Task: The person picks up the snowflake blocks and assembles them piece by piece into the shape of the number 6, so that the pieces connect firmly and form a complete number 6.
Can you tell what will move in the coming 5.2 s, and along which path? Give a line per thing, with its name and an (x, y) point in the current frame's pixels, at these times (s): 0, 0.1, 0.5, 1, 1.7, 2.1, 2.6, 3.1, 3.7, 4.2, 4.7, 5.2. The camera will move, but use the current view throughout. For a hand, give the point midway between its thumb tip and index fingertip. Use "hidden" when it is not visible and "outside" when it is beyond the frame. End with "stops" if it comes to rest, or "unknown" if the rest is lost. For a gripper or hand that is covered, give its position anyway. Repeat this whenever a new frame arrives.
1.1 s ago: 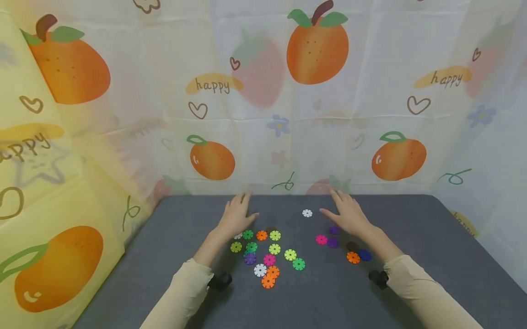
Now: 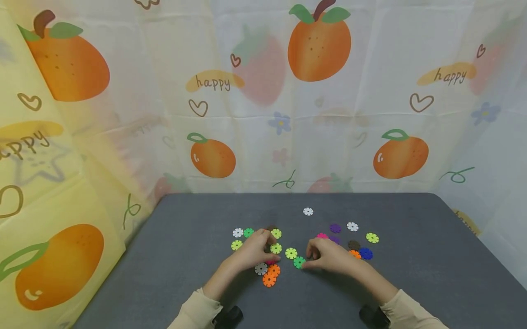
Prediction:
pink snowflake block: (270, 261) (270, 261) (270, 261) (269, 256) (269, 256) (271, 241) (276, 226) (281, 222) (281, 224) (282, 224) (283, 225) (283, 231)
green snowflake block: (300, 262) (300, 262) (300, 262) (300, 262) (303, 258) (297, 237) (297, 218) (295, 217) (294, 221) (298, 219) (296, 222) (295, 227)
left hand: (273, 251) (273, 252) (271, 254) (266, 256) (266, 258) (269, 239) (274, 222) (278, 217) (279, 218) (278, 219) (279, 222) (281, 224)
right hand: (299, 262) (298, 263) (297, 262) (297, 262) (299, 258) (291, 239) (293, 221) (293, 220) (291, 222) (298, 218) (296, 223) (294, 229)

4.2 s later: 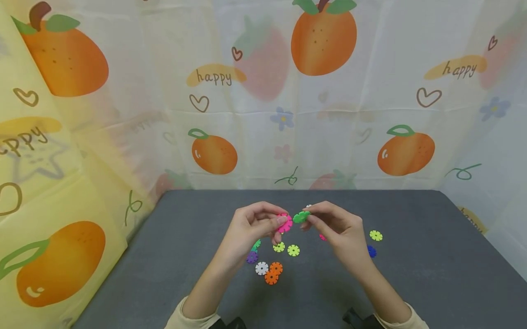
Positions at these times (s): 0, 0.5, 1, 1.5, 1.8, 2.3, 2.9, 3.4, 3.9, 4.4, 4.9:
yellow-green snowflake block: (293, 250) (293, 250) (293, 250) (293, 250) (293, 250) (294, 248) (300, 253) (303, 219) (308, 209) stops
right hand: (302, 216) (299, 221) (297, 227) (293, 217) (289, 248) (289, 252) (293, 253) (296, 222) (305, 214) stops

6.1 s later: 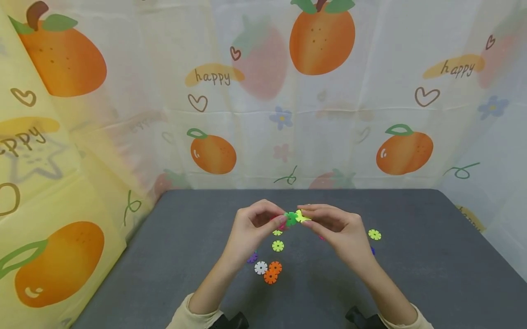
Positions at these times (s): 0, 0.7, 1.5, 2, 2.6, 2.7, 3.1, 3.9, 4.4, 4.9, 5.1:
yellow-green snowflake block: (301, 217) (301, 216) (309, 219) (302, 253) (295, 289) (295, 289) (294, 290) (304, 225) (302, 227) (320, 209) (312, 208)
left hand: (282, 218) (283, 219) (288, 222) (306, 234) (284, 213) (282, 213) (282, 214) (287, 218) (291, 225) (281, 220) (281, 220)
right hand: (299, 220) (296, 221) (303, 212) (287, 229) (296, 250) (294, 267) (289, 287) (305, 227) (303, 231) (312, 214) (307, 212)

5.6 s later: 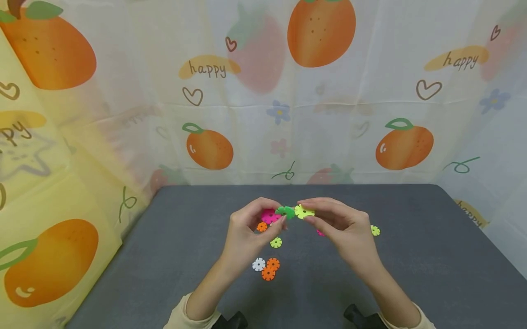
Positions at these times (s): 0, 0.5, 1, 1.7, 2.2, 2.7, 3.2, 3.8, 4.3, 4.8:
pink snowflake block: (271, 217) (271, 218) (274, 219) (272, 222) (274, 223) (270, 226) (273, 230) (276, 231) (275, 232) (279, 236)
green snowflake block: (286, 212) (286, 213) (288, 215) (286, 220) (289, 218) (288, 225) (290, 228) (292, 227) (291, 227) (297, 231)
yellow-green snowflake block: (304, 212) (302, 216) (303, 215) (303, 219) (308, 218) (315, 228) (311, 230) (311, 229) (310, 230) (321, 236)
left hand: (281, 218) (282, 221) (285, 220) (288, 225) (283, 223) (280, 227) (283, 230) (283, 232) stops
right hand: (300, 214) (296, 219) (296, 219) (297, 222) (301, 223) (312, 230) (307, 232) (304, 230) (303, 225) (310, 229)

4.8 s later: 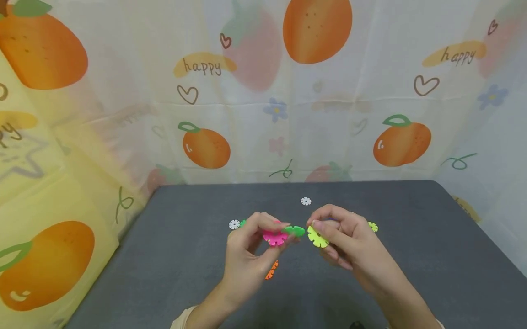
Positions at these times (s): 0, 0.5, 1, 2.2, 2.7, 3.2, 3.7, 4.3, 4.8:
pink snowflake block: (276, 236) (277, 235) (280, 239) (270, 219) (269, 225) (263, 220) (267, 224) (262, 221) (257, 221)
green snowflake block: (294, 230) (295, 233) (296, 233) (284, 217) (276, 222) (273, 214) (279, 217) (274, 215) (269, 215)
yellow-green snowflake block: (318, 236) (318, 237) (314, 235) (298, 217) (288, 219) (286, 212) (290, 215) (286, 212) (282, 210)
yellow-green snowflake block: (275, 242) (275, 242) (275, 242) (275, 242) (275, 242) (275, 242) (281, 245) (289, 232) (303, 208)
left hand: (282, 233) (285, 234) (288, 236) (282, 223) (277, 222) (281, 214) (289, 217) (283, 213) (278, 212)
right hand: (307, 228) (313, 228) (310, 226) (298, 205) (302, 230) (285, 235) (274, 244) (279, 223) (299, 209)

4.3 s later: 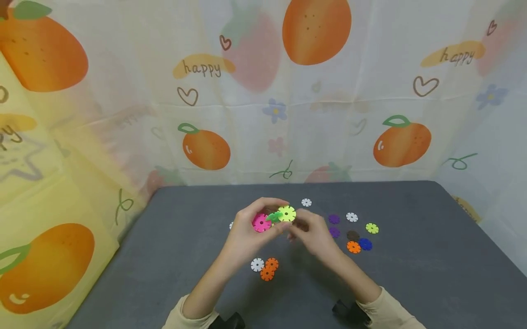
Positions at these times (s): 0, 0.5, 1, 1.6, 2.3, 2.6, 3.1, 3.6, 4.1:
pink snowflake block: (262, 223) (257, 223) (259, 224) (257, 220) (258, 219) (263, 229) (256, 230) (253, 240) (251, 240)
green snowflake block: (274, 217) (269, 216) (271, 217) (269, 216) (267, 213) (273, 220) (263, 220) (261, 225) (260, 227)
yellow-green snowflake block: (287, 214) (282, 212) (283, 213) (281, 213) (278, 208) (277, 213) (271, 211) (271, 218) (270, 221)
yellow-green snowflake block: (290, 233) (303, 210) (297, 215) (292, 217) (291, 212) (291, 210) (283, 209) (281, 212) (281, 215)
orange snowflake block: (272, 264) (272, 264) (272, 264) (272, 264) (272, 264) (280, 268) (300, 211) (302, 208) (300, 214)
left hand: (283, 215) (278, 213) (280, 214) (279, 214) (278, 208) (279, 212) (273, 207) (265, 214) (266, 216)
right hand: (280, 224) (299, 210) (294, 218) (291, 221) (268, 268) (274, 267) (291, 216) (296, 209) (294, 216)

